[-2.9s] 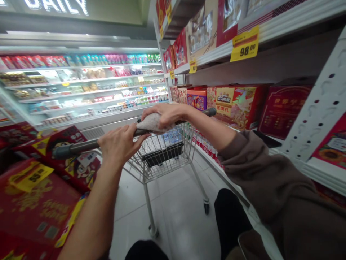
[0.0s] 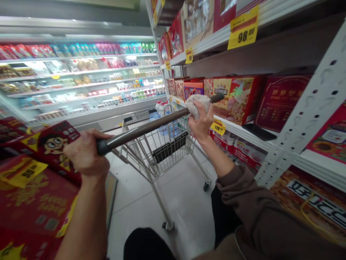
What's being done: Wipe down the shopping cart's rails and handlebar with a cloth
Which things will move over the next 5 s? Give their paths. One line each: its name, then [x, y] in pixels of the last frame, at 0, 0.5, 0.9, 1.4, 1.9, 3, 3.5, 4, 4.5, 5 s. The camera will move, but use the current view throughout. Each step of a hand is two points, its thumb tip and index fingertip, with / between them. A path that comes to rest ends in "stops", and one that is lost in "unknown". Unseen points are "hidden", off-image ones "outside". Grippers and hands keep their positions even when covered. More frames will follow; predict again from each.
white cleaning cloth: [197, 105] [172, 132] [132, 147] [162, 128] [166, 125] [190, 113] [185, 118] [146, 136] [142, 137] [152, 133]
metal shopping cart: [164, 141] [161, 147] [162, 146] [156, 146] [158, 144] [164, 138] [161, 142] [157, 145] stops
right hand: [195, 115]/[193, 102] [173, 142]/[166, 137] [135, 157]/[127, 152] [152, 136]/[146, 131] [155, 134]/[150, 128] [188, 118]/[182, 112] [186, 122]/[181, 116] [150, 143]/[142, 142] [144, 144]/[138, 144] [150, 143]/[142, 141]

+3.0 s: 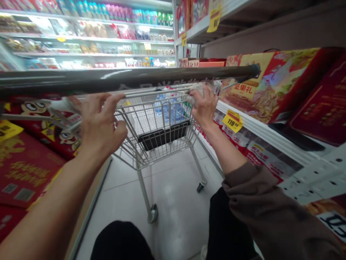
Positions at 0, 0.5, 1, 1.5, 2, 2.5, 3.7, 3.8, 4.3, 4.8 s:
white cleaning cloth: [201, 92] [193, 98] [132, 114] [127, 114] [143, 111] [122, 112] [132, 113] [145, 112] [132, 116] [134, 136]
metal shopping cart: [159, 121] [152, 125] [145, 128] [146, 129] [146, 130] [144, 128] [144, 127] [144, 128] [142, 127] [137, 129]
right hand: [196, 100]/[190, 89] [194, 105]/[187, 95] [138, 125]/[127, 122] [129, 125]/[119, 124] [138, 124]/[127, 120] [127, 126]/[117, 122] [135, 126]/[126, 125] [141, 123]/[133, 121] [142, 125]/[130, 116] [138, 138]/[139, 105]

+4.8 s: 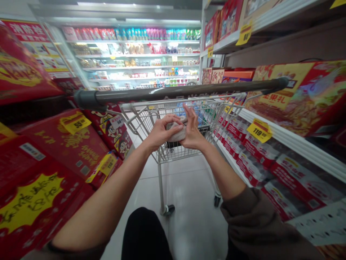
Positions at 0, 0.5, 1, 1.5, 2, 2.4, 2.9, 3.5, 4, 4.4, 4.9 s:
white cleaning cloth: [177, 131] [177, 112] [187, 113] [215, 109] [226, 107] [221, 106] [220, 107] [222, 110] [224, 111] [215, 136] [213, 129]
metal shopping cart: [181, 126] [182, 126] [183, 126] [185, 124] [186, 125] [190, 124] [191, 123] [195, 122] [195, 123] [191, 124] [191, 125]
left hand: [184, 127]/[181, 126] [165, 112]/[169, 108] [170, 114]/[169, 109] [169, 113]/[169, 109] [168, 112]/[169, 110] [184, 114]/[186, 104] [202, 111]/[205, 103] [209, 110]/[210, 103] [210, 109]/[211, 104] [211, 108]/[211, 103] [200, 108]/[199, 105]
right hand: [176, 134]/[184, 108] [176, 119]/[167, 107] [193, 117]/[183, 108] [213, 115]/[206, 100] [225, 115]/[226, 98] [220, 116]/[220, 98] [223, 117]/[218, 104] [220, 117]/[220, 105] [226, 120]/[222, 110] [218, 141]/[213, 132] [215, 132]/[209, 125]

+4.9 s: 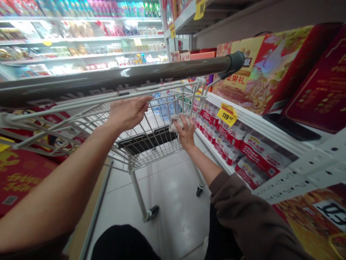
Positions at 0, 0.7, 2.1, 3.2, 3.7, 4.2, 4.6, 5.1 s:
white cleaning cloth: [178, 123] [170, 126] [156, 129] [126, 139] [131, 150] [134, 153] [140, 159] [145, 151]
left hand: [149, 104]/[151, 99] [133, 106]/[130, 112] [112, 122]/[126, 105] [83, 145]/[87, 119] [95, 172]/[98, 149] [106, 159]/[103, 144] [104, 157]/[105, 145] [114, 150]/[120, 141]
right hand: [181, 127]/[174, 120] [171, 129]/[165, 124] [159, 133]/[153, 128] [124, 147]/[117, 142] [127, 157]/[121, 154] [128, 160]/[125, 156] [134, 163]/[131, 162] [138, 158]/[136, 156]

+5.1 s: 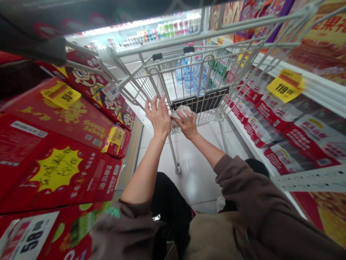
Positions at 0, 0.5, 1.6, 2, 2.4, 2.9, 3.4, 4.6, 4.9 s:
white cleaning cloth: [182, 114] [186, 109] [198, 105] [202, 99] [202, 101] [216, 100] [221, 96] [234, 98] [230, 102]
metal shopping cart: [189, 87] [189, 86] [188, 85] [189, 83] [190, 83] [195, 81] stops
left hand: [164, 104]/[165, 98] [162, 103]/[168, 103] [187, 109]/[184, 99] [184, 106]/[182, 99] [183, 106]/[182, 100] [214, 102]/[211, 91] [211, 104]/[208, 94] [221, 94]/[218, 88] [217, 105]/[216, 93]
right hand: [176, 119]/[172, 117] [184, 114]/[180, 111] [198, 111]/[194, 108] [203, 105]/[198, 101] [202, 107]/[199, 103] [216, 105]/[211, 101] [221, 103]/[216, 97] [232, 104]/[229, 97] [230, 109]/[227, 103]

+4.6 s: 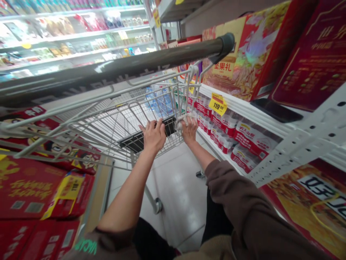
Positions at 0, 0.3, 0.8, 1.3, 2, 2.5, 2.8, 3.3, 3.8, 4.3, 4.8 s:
white cleaning cloth: [185, 121] [182, 126] [175, 132] [170, 137] [158, 137] [145, 140] [135, 145] [123, 155] [108, 151] [125, 172] [106, 167]
metal shopping cart: [143, 119] [143, 117] [143, 117] [143, 118] [141, 119] [142, 120] [139, 122] [136, 124] [135, 124] [145, 122] [132, 127]
left hand: [162, 125]/[162, 119] [163, 134]/[162, 123] [158, 144]/[155, 135] [152, 151]/[150, 141] [143, 155]/[140, 144] [133, 162]/[131, 151] [119, 169]/[121, 155] [100, 174]/[101, 161] [90, 172]/[90, 160] [101, 177]/[108, 167] [77, 178]/[84, 164]
right hand: [185, 126]/[181, 122] [185, 131]/[181, 126] [177, 136]/[173, 133] [174, 142]/[169, 135] [159, 142]/[154, 141] [148, 146]/[143, 143] [138, 152]/[132, 151] [126, 160]/[118, 159] [113, 157]/[104, 154] [130, 172]/[123, 171] [109, 166]/[102, 165]

